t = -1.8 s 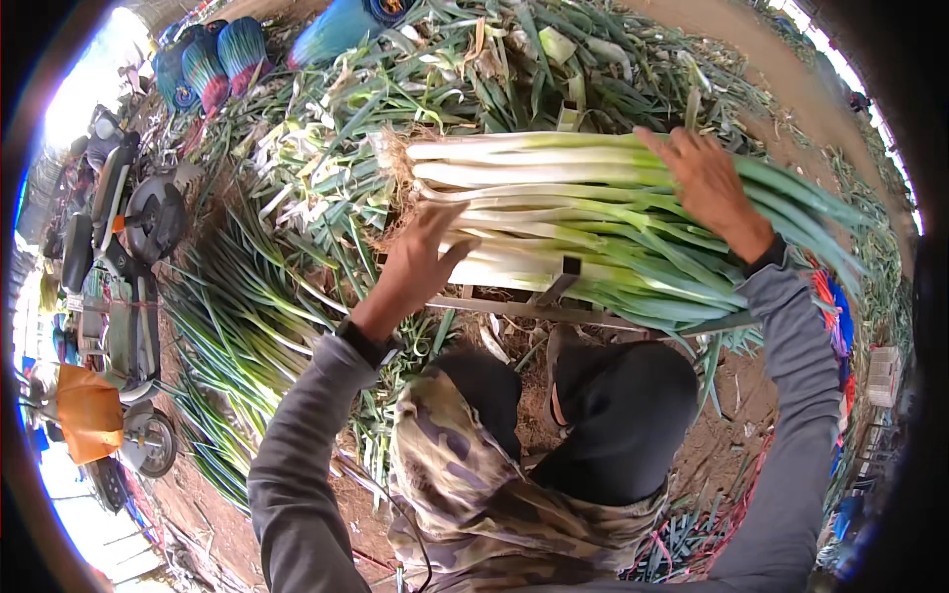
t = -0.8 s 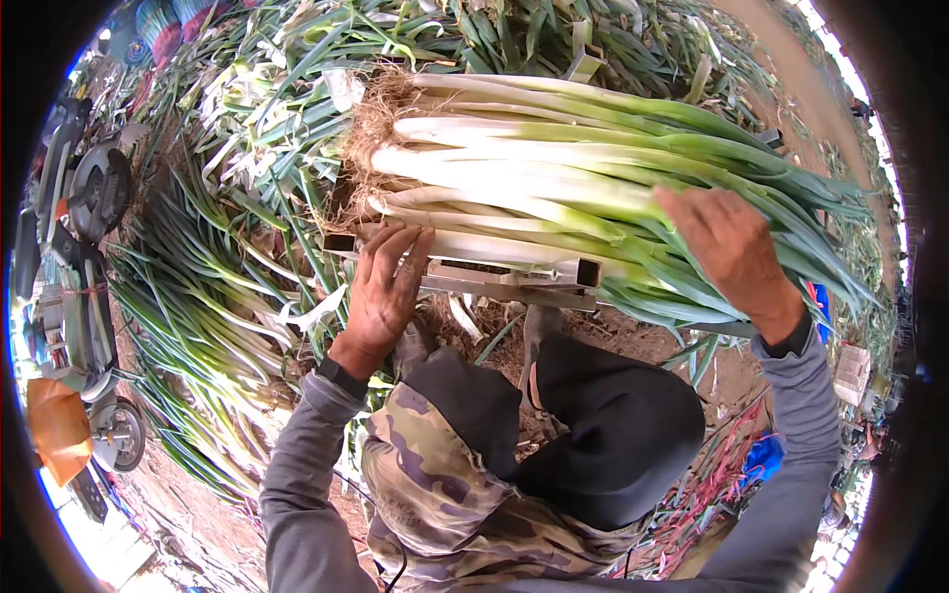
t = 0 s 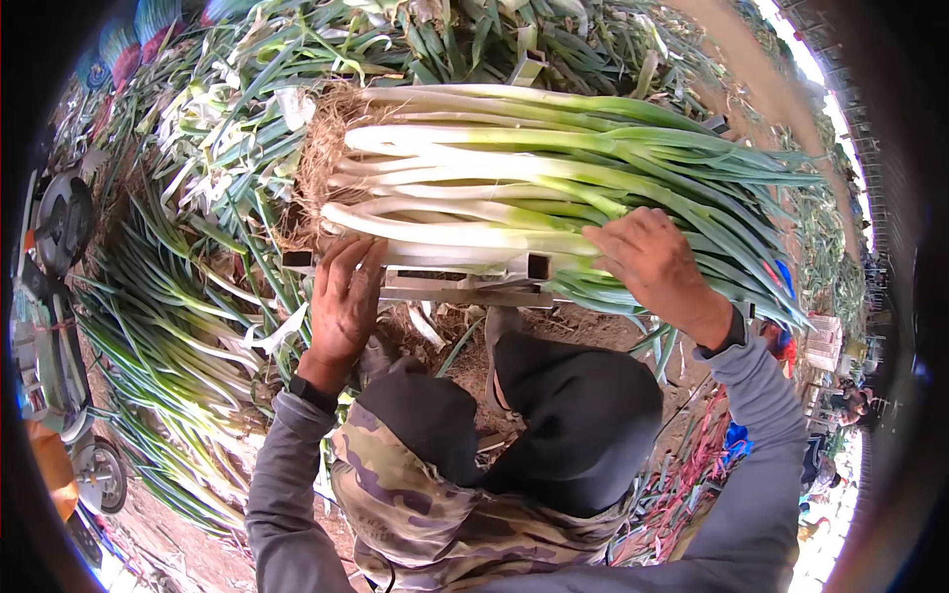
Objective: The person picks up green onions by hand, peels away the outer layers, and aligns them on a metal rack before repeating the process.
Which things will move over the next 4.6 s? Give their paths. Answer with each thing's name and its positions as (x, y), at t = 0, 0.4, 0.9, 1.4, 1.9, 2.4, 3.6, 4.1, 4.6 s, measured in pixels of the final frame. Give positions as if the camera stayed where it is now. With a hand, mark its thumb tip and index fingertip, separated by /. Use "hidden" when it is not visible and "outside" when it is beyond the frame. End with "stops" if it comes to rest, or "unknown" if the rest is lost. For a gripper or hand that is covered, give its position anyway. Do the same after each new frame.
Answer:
bunch of peeled green onions: (571, 185) (561, 167) (553, 172) (546, 188) (540, 181) (570, 180) (528, 141) (509, 199) (506, 209)
left hand: (372, 275)/(382, 243) (375, 272)/(382, 239) (383, 278)/(385, 237) (386, 280)/(384, 242) (377, 260)/(383, 222) (358, 250)/(368, 224) (376, 231)/(377, 200) (369, 244)/(364, 214) (375, 235)/(371, 193)
right hand: (606, 262)/(596, 228) (610, 197)/(611, 163) (667, 199)/(660, 168) (620, 262)/(609, 237) (607, 269)/(593, 241) (674, 287)/(675, 257) (602, 159)/(584, 118) (563, 230)/(541, 195) (547, 231)/(533, 200)

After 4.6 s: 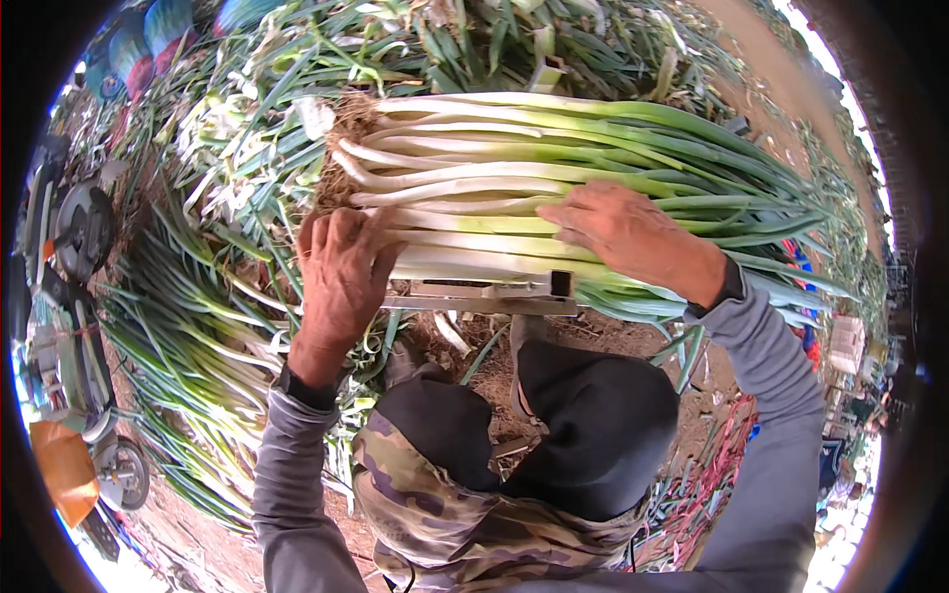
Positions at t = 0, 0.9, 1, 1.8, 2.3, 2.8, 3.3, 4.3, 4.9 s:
bunch of peeled green onions: (526, 222) (594, 218) (594, 218) hidden hidden hidden hidden hidden hidden
left hand: (398, 249)/(392, 208) (381, 248)/(380, 210) (376, 246)/(374, 209) (399, 213)/(388, 184) (305, 413)/(303, 407) (304, 450)/(307, 448) (303, 478)/(295, 489) (249, 480)/(244, 482) (256, 444)/(239, 448)
right hand: (568, 243)/(553, 213) (614, 259)/(632, 219) (632, 238)/(658, 209) (708, 216)/(714, 189) (669, 166)/(650, 128) (629, 134)/(624, 106) (604, 171)/(602, 146) (605, 170)/(609, 149) (623, 183)/(619, 164)

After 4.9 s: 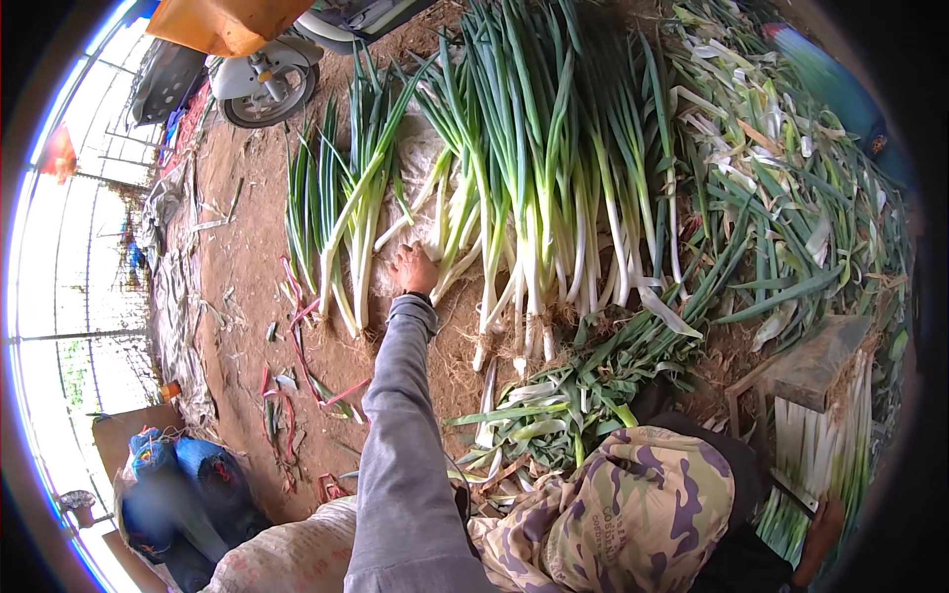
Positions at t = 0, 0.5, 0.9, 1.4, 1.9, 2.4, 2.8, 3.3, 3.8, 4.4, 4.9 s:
small bunch of green onions: (463, 193) (455, 212) (460, 196) (435, 208) (492, 250) (519, 312) (554, 340) (560, 332) (600, 361) (738, 378) (864, 420)
left hand: (437, 263)/(414, 239) (440, 263)/(430, 262) (450, 248)/(445, 255) (389, 273)/(391, 280) (459, 355)/(462, 360) (546, 389)/(561, 393) (591, 430)/(612, 431) (674, 429)/(689, 448) (668, 465)/(674, 447) (763, 431)/(793, 411) unknown
right hand: (826, 505)/(833, 494) (820, 503)/(827, 491) (812, 520)/(820, 505) (797, 531)/(808, 513) (796, 535)/(807, 518) (769, 554)/(781, 527) (678, 487)/(676, 476) (683, 451)/(675, 429) (697, 458)/(688, 422) unknown

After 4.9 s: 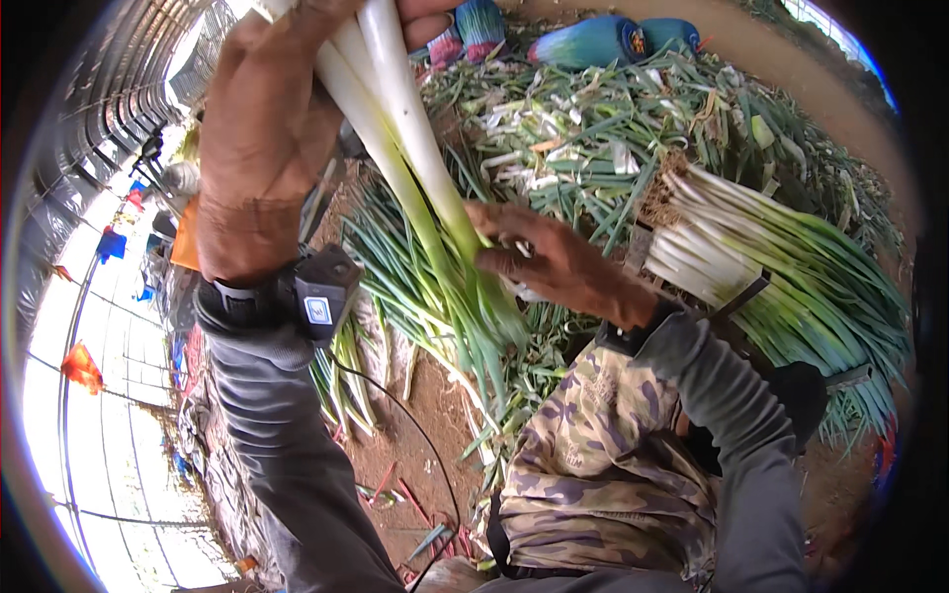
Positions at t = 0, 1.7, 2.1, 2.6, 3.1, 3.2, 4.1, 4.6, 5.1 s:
small bunch of green onions: (437, 208) hidden (812, 208) (770, 258) (770, 260) (765, 269) (773, 269) (776, 269) (774, 260)
left hand: outside outside (704, 154)/(704, 153) (686, 189)/(682, 197) (660, 197)/(633, 166) (658, 204)/(642, 167) (680, 230)/(693, 207) (707, 235)/(712, 225) (701, 239)/(708, 221)

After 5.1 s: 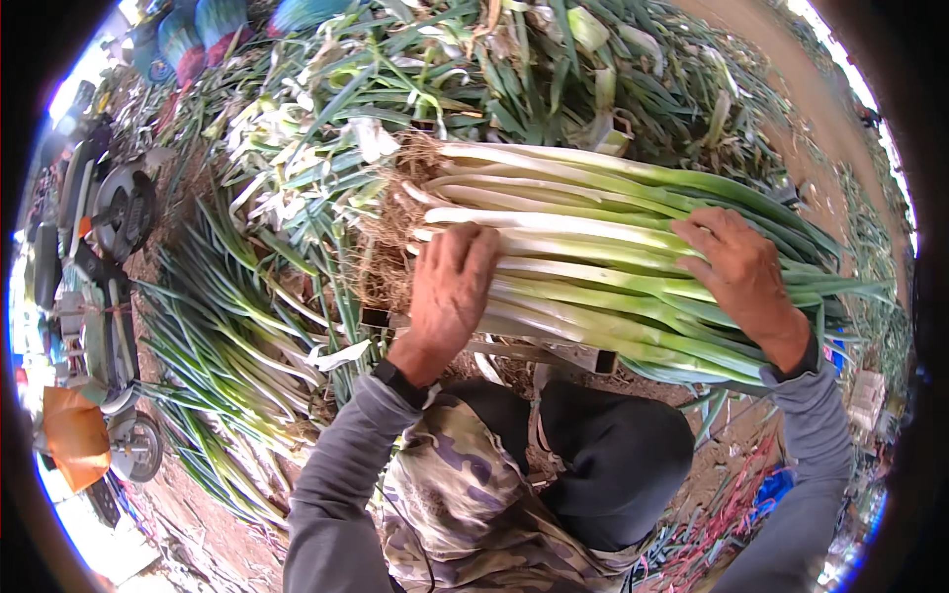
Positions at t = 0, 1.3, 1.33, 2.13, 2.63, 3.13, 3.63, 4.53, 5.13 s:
small bunch of green onions: (623, 245) (600, 248) (606, 244) (622, 264) (622, 264) (622, 264) (622, 264) hidden hidden
long green onion: hidden hidden hidden hidden hidden hidden hidden (277, 431) (237, 447)
left hand: (493, 255)/(496, 231) (475, 252)/(494, 220) (472, 253)/(489, 224) (472, 252)/(495, 216) (480, 247)/(489, 217) (472, 226)/(465, 195) (491, 222)/(486, 207) (346, 450)/(347, 459) (288, 482)/(284, 481)
right hand: (688, 266)/(685, 234) (659, 268)/(658, 245) (660, 268)/(661, 243) (798, 337)/(785, 291) (793, 340)/(795, 278) (712, 278)/(704, 222) (689, 244)/(670, 210) (630, 269)/(619, 241) (612, 280)/(601, 259)

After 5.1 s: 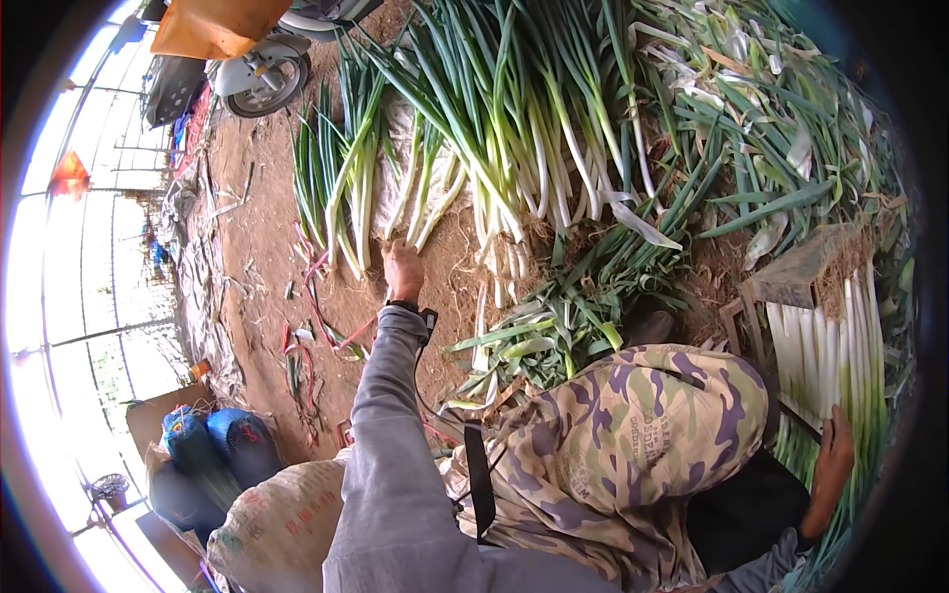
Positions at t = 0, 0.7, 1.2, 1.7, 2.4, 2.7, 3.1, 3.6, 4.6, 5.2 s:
long green onion: (411, 170) (422, 183) (433, 184) (403, 171) (444, 189) (444, 189) (444, 189) (444, 189) (444, 189) hidden
long green onion: hidden (492, 171) (494, 182) (430, 147) (473, 147) (473, 147) (473, 147) (473, 147) (473, 147) hidden
curved green onion: hidden hidden hidden hidden (515, 143) (515, 143) (515, 143) (521, 145) (465, 130) (465, 120)
left hand: (412, 248)/(409, 242) (407, 239)/(394, 232) (510, 201)/(509, 200) (405, 215)/(398, 209) (452, 229)/(444, 203) (517, 230)/(479, 208) (475, 229)/(459, 217) (528, 207)/(509, 197) (486, 176)/(476, 179) (459, 168)/(449, 166)
right hand: (833, 425)/(838, 409) (833, 436)/(839, 420) (826, 441)/(834, 424) (818, 431)/(825, 414) (825, 450)/(834, 432) (819, 442)/(827, 423) (820, 446)/(829, 427) (822, 450)/(831, 431) (817, 445)/(824, 427) (822, 454)/(832, 433)

